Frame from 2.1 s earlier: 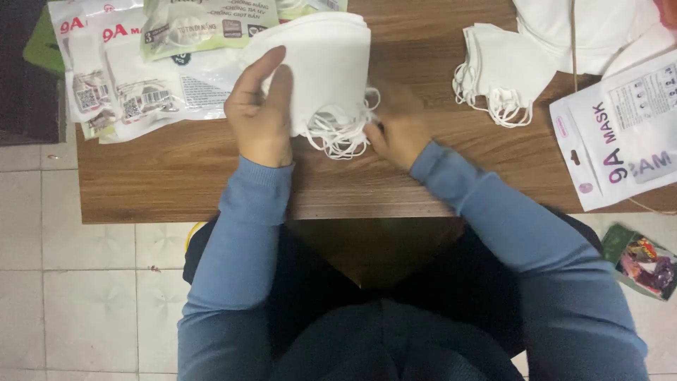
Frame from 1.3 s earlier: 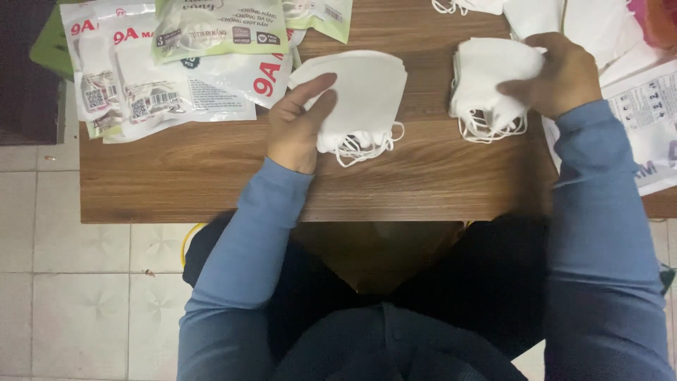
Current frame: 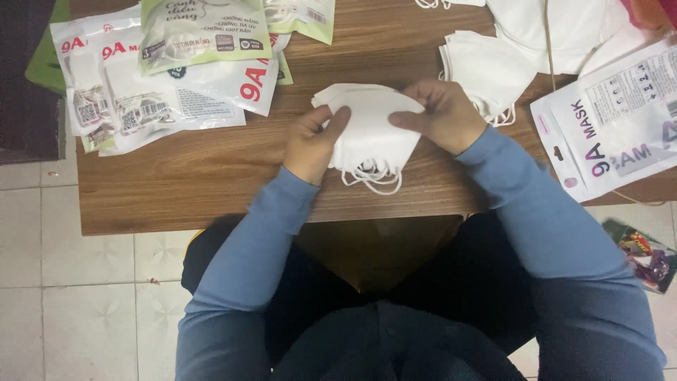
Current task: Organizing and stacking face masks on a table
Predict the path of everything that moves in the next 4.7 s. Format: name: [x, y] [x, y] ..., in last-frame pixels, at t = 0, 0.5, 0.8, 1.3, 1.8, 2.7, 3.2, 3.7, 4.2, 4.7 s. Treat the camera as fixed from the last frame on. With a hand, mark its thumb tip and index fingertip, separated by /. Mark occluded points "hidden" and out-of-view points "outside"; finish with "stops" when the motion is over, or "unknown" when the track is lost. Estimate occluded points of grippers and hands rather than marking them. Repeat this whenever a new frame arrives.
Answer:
white face mask: [376, 127] [368, 118] [369, 119] [364, 118] hidden hidden hidden hidden hidden hidden
white face mask: [491, 69] [491, 69] [477, 68] [445, 92] [390, 135] [375, 128] [375, 129] [373, 129] hidden hidden
white face mask: hidden hidden hidden hidden [482, 70] [482, 70] [477, 71] [473, 68] [390, 131] [384, 134]
left hand: [343, 109]/[349, 111] [336, 109]/[339, 105] [336, 111]/[339, 106] [335, 108]/[335, 107] [349, 111]/[357, 120] [343, 113]/[340, 113] [342, 115]/[345, 116] [342, 114]/[345, 115] [343, 110]/[351, 117] [346, 115]/[354, 123]
right hand: [392, 118]/[398, 106] [478, 81]/[510, 35] [477, 76]/[506, 33] [462, 73]/[467, 59] [398, 117]/[400, 110] [484, 79]/[513, 30] [479, 81]/[501, 51] [483, 69]/[502, 37] [396, 132]/[405, 121] [383, 136]/[394, 127]

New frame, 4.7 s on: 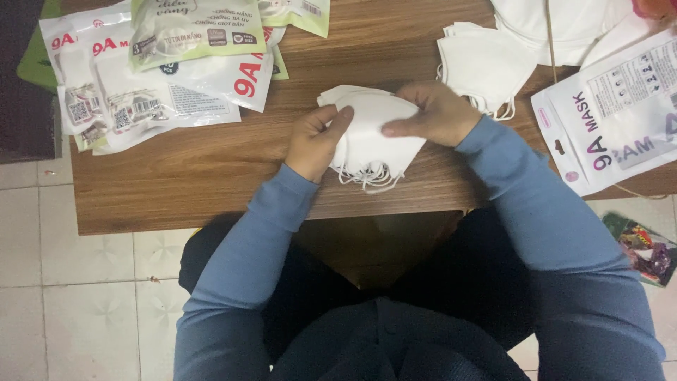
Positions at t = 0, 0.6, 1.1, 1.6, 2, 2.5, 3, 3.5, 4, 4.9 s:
white face mask: [381, 130] [381, 126] [377, 125] [365, 119] hidden hidden hidden hidden hidden hidden
white face mask: [487, 64] [487, 64] [474, 63] [430, 97] [383, 126] [378, 125] [375, 122] [376, 124] [370, 122] hidden
white face mask: hidden hidden hidden hidden [482, 62] [482, 62] [482, 62] [475, 63] [451, 71] [382, 125]
left hand: [344, 111]/[352, 119] [344, 112]/[346, 111] [343, 111]/[346, 110] [340, 106]/[347, 103] [346, 109]/[350, 99] [345, 113]/[341, 83] [347, 123]/[357, 105] [349, 123]/[357, 105] [349, 114]/[352, 103] [342, 110]/[342, 104]
right hand: [382, 131]/[393, 122] [474, 76]/[499, 30] [482, 68]/[499, 42] [445, 89]/[444, 73] [393, 121]/[392, 106] [391, 126]/[389, 100] [466, 57]/[476, 39] [474, 71]/[492, 35] [466, 55]/[476, 41] [479, 64]/[499, 26]

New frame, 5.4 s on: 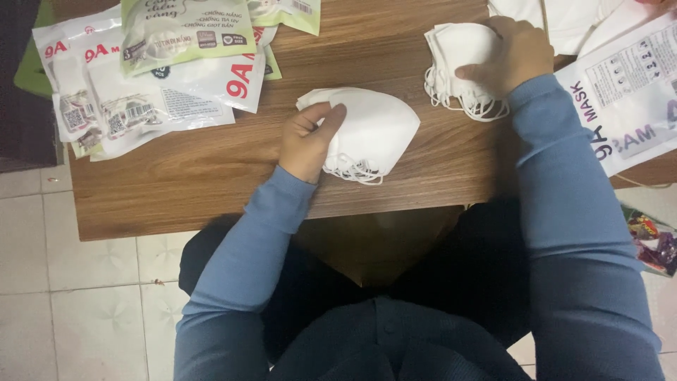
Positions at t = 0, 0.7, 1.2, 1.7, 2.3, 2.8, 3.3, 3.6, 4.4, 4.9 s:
white face mask: [468, 58] [467, 57] [464, 56] [468, 50] [421, 106] [382, 136] [372, 130] [373, 130] [368, 127] hidden
white face mask: hidden hidden hidden hidden hidden [465, 56] [465, 56] [465, 56] [459, 62] [387, 131]
left hand: [338, 113]/[339, 108] [340, 112]/[338, 107] [339, 112]/[339, 107] [340, 113]/[339, 107] [341, 113]/[339, 110] [352, 121]/[352, 116] [343, 117]/[343, 113] [343, 118]/[345, 113] [340, 115]/[337, 111] [343, 119]/[347, 112]
right hand: [467, 73]/[486, 20] [477, 61]/[492, 21] [480, 51]/[479, 18] [486, 42]/[495, 16] [427, 92]/[424, 73] [385, 124]/[386, 114] [449, 62]/[463, 44] [466, 72]/[478, 22] [470, 56]/[482, 36] [395, 118]/[393, 104]

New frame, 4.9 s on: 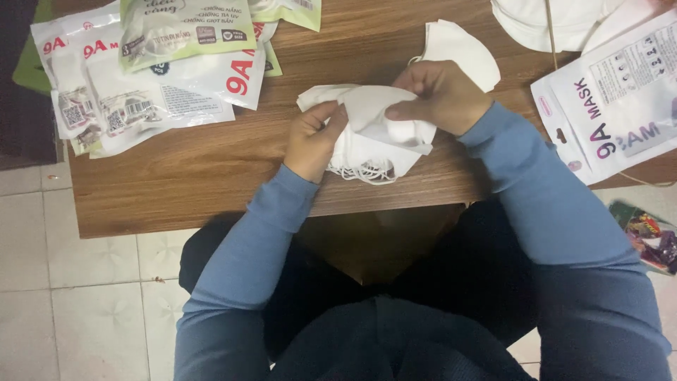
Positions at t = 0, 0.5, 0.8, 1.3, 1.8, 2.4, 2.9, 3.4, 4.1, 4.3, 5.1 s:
white face mask: [386, 127] [384, 129] [368, 117] [367, 120] [364, 120] [363, 121] [361, 120] hidden hidden hidden hidden
white face mask: [460, 53] [460, 53] [455, 57] [450, 61] [456, 58] [461, 47] [476, 28] [411, 88] [374, 122] [371, 120] [365, 119]
left hand: [342, 115]/[346, 108] [346, 111]/[349, 110] [332, 105]/[334, 102] [334, 105]/[336, 103] [334, 106]/[336, 104] [334, 107]/[335, 105] [333, 107]/[335, 105] [335, 108]/[337, 105] [338, 109]/[336, 105] [335, 107]/[336, 103] [332, 105]/[330, 101]
right hand: [395, 114]/[393, 99] [389, 120]/[390, 104] [422, 90]/[418, 69] [459, 73]/[475, 40] [470, 64]/[481, 40] [475, 44]/[485, 20] [481, 31]/outside [428, 85]/[421, 66] [400, 92]/[398, 85] [461, 46]/[469, 30] [485, 41]/[497, 23]

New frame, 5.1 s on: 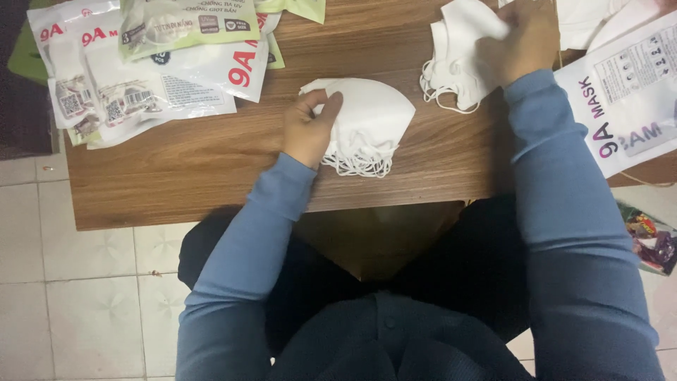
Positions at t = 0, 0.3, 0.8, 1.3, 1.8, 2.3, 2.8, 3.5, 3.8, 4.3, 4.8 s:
white face mask: [472, 40] [462, 34] [376, 106] [373, 109] [375, 116] [372, 111] hidden hidden hidden hidden hidden
white face mask: hidden hidden [467, 57] [467, 57] [463, 56] [457, 42] [383, 106] [378, 108] [377, 108] [375, 106] hidden
white face mask: hidden hidden hidden hidden hidden hidden [474, 43] [458, 53] [468, 44] [456, 41] [390, 107]
left hand: [337, 100]/[335, 96] [340, 97]/[338, 92] [339, 93]/[348, 83] [339, 103]/[316, 50] [352, 113]/[359, 97] [349, 97]/[352, 90] [344, 93]/[348, 87] [339, 94]/[344, 88] [340, 93]/[344, 89] [336, 92]/[342, 90] [345, 93]/[353, 93]
right hand: [493, 38]/[506, 20] [473, 43]/[476, 10] [392, 119]/[387, 94] [461, 52]/[477, 33] [477, 63]/[490, 46] [474, 40]/[477, 6] [400, 101]/[400, 88] [474, 65]/[482, 50] [488, 51]/[503, 17] [479, 38]/[475, 2] [408, 102]/[410, 89]

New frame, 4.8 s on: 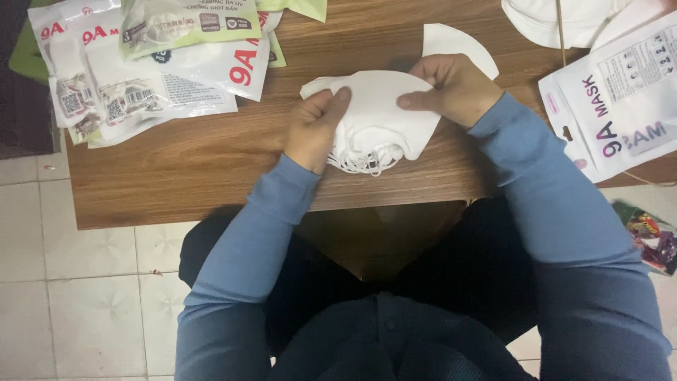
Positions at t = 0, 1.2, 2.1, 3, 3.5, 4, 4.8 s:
stack of white face masks: [368, 119] [368, 120] [372, 121] [299, 78] [335, 99] [349, 110] [367, 122]
white face mask: [457, 48] [446, 62] [384, 115] [301, 72] [336, 96] [351, 108] hidden
bunch of white face masks: hidden hidden hidden [358, 121] [442, 65] [451, 63] [451, 63]
white face mask: hidden hidden hidden hidden [447, 51] [449, 55] [385, 116]
left hand: [343, 96]/[351, 96] [337, 96]/[346, 96] [342, 94]/[351, 100] [251, 69]/[258, 60] [294, 81]/[305, 71] [316, 90]/[325, 79] [341, 99]/[351, 88]
right hand: [406, 104]/[407, 92] [468, 66]/[471, 54] [397, 115]/[401, 96] [345, 173]/[327, 141] [442, 50]/[451, 47] [451, 66]/[471, 26] [396, 92]/[400, 84]

